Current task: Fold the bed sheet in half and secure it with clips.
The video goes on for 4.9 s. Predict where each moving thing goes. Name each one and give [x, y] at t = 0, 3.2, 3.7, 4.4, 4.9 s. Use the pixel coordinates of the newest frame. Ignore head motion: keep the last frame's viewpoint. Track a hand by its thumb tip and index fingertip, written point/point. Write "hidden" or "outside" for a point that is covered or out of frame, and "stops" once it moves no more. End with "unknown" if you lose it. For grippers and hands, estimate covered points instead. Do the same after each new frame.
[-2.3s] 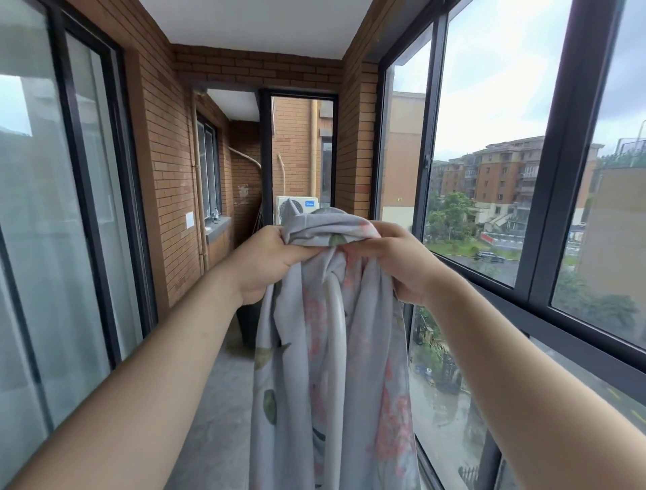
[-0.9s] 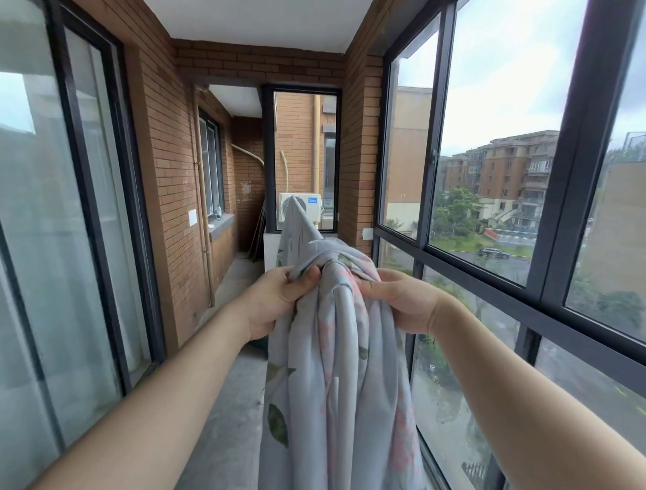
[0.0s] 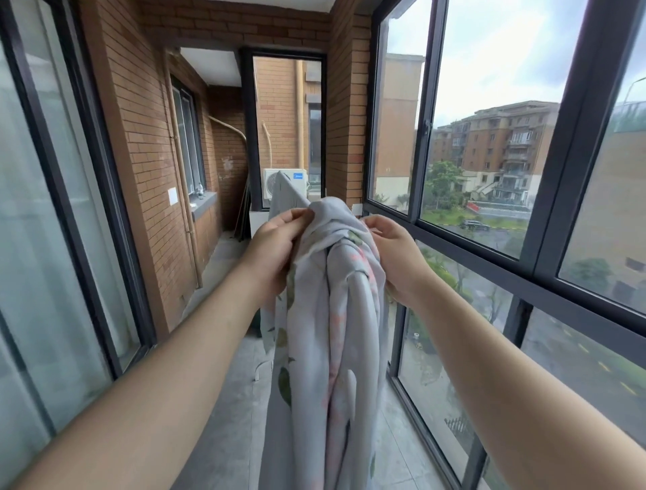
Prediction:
floral bed sheet: [325, 333] [330, 325] [324, 330] [310, 352] [307, 431]
left hand: [313, 215]/[320, 217] [323, 212]/[328, 226] [320, 208]/[328, 214] [312, 197]/[319, 199] [361, 365]/[335, 359]
right hand: [352, 227]/[352, 236] [327, 238]/[336, 278] [323, 267]/[325, 284] [333, 264]/[308, 269] [364, 371]/[351, 341]

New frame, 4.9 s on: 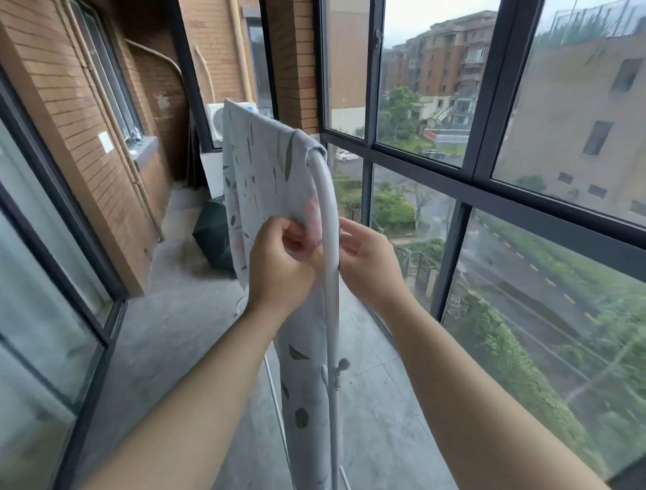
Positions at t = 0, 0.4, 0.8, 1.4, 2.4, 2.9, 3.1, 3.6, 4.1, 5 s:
floral bed sheet: [288, 293] [289, 307] [284, 284] [295, 268] [302, 339] [305, 378] [308, 386] [312, 402] [311, 406] [309, 408]
left hand: [326, 240]/[304, 238] [300, 224]/[290, 222] [285, 258]/[282, 238] [286, 317]/[262, 307] [295, 421]/[296, 417] [304, 475]/[306, 473] [307, 484]/[310, 488] outside outside outside
right hand: [329, 243]/[316, 222] [323, 245]/[327, 259] [318, 250]/[335, 270] [332, 337]/[337, 348] [335, 406]/[334, 410] [344, 443]/[344, 454] [350, 456]/[351, 460] [347, 479]/[348, 486] [344, 486]/[341, 480] [330, 479]/[330, 481]

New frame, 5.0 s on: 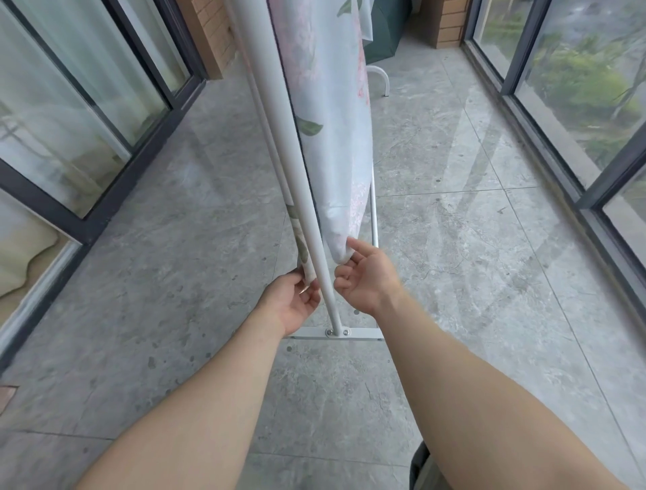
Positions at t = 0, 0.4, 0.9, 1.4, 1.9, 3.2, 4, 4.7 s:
floral bed sheet: [328, 106] [323, 111] [321, 117] [327, 123] [331, 124] [335, 128] [332, 127] outside
left hand: [307, 275]/[311, 269] [301, 272]/[305, 269] [307, 274]/[313, 269] [310, 282]/[318, 269] [314, 270]/[316, 257] [328, 271]/[320, 270] [327, 275]/[326, 267] [306, 257]/[309, 273]
right hand: [340, 246]/[340, 250] [338, 248]/[342, 247] [334, 239]/[321, 252] [333, 255]/[325, 258] [329, 271]/[323, 271] [328, 270]/[329, 270] [329, 272]/[333, 271] [359, 252]/[363, 275]

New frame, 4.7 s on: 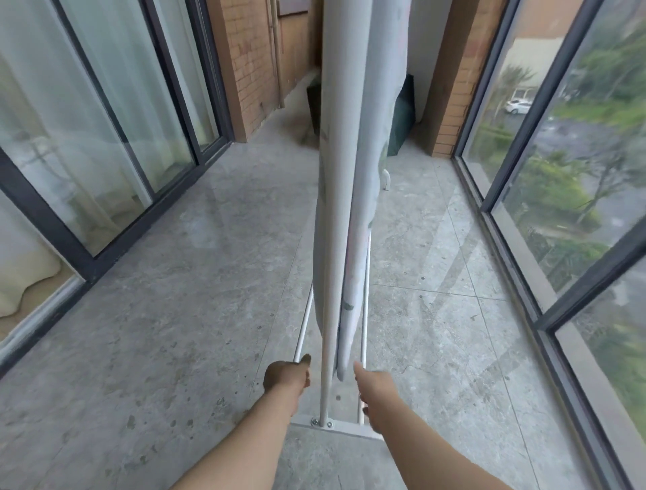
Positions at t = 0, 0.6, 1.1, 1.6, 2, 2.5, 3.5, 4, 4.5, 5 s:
floral bed sheet: [363, 162] [363, 162] [363, 162] [363, 162] [363, 162] [363, 162] outside outside outside outside
left hand: [311, 359]/[312, 374] [241, 205]/[253, 193] [82, 22]/[78, 8] outside outside outside outside outside outside outside
right hand: [355, 361]/[356, 382] [424, 261]/[423, 281] [185, 120]/[143, 135] outside outside outside outside outside/[346, 1] outside outside

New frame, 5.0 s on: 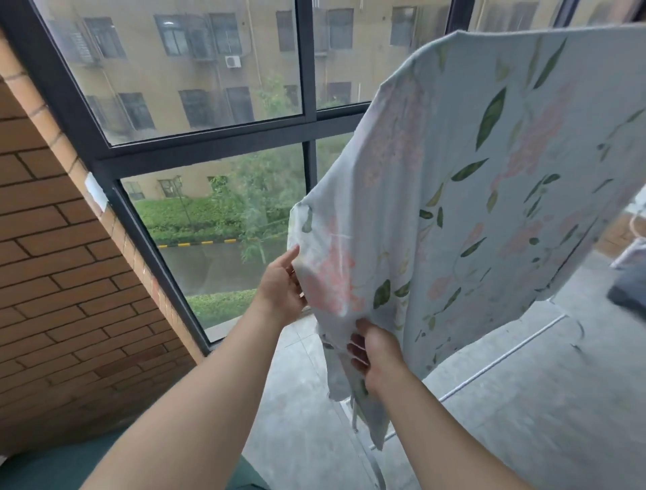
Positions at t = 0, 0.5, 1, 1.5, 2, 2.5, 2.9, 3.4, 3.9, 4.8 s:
floral bed sheet: [454, 202] [388, 220] [300, 241] [250, 250] [257, 264] [293, 262] [363, 237] [410, 191] [436, 164] [400, 106]
left hand: [302, 247]/[319, 257] [230, 183]/[280, 199] [161, 137]/[183, 149] [88, 139]/[103, 130] [88, 162]/[130, 111] [207, 135]/[181, 128] [305, 168]/[278, 146] [336, 51]/[347, 87] [393, 58]/[396, 65] [411, 37]/[451, 25]
right hand: [356, 322]/[353, 327] [277, 265]/[288, 247] [181, 222]/[214, 187] [111, 192]/[136, 172] [199, 222]/[170, 182] [236, 166]/[260, 206] [376, 118]/[384, 178] [396, 90]/[404, 124] [399, 97]/[404, 93] [418, 25]/[436, 17]

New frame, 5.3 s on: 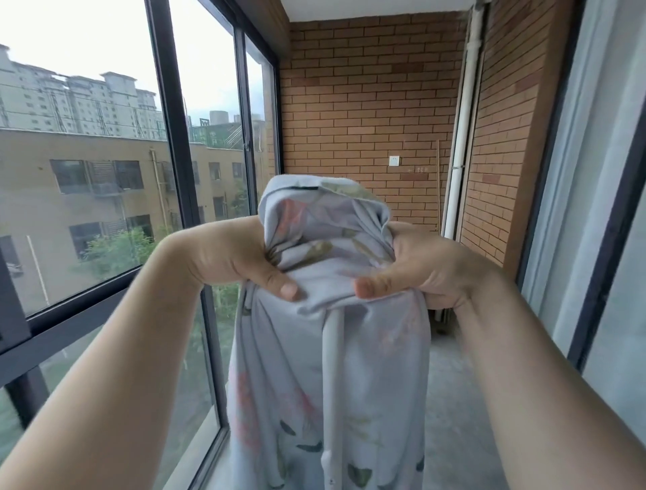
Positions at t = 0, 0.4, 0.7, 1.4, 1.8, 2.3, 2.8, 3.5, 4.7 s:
floral bed sheet: [333, 338] [345, 312] [343, 314] [341, 314] [338, 299] [337, 306] [344, 315] [343, 350] [317, 396]
left hand: [308, 291]/[333, 255] [318, 229]/[335, 220] [326, 233]/[346, 228] [322, 257]/[348, 241] [319, 244]/[343, 229] [328, 242]/[346, 231] [337, 255]/[347, 255] [322, 271]/[319, 258] [307, 269]/[314, 263]
right hand: [354, 292]/[324, 260] [351, 230]/[331, 213] [353, 228]/[331, 221] [362, 293]/[339, 276] [364, 250]/[335, 225] [349, 216]/[327, 222] [352, 221]/[338, 231] [357, 276]/[357, 274] [364, 273]/[360, 267]

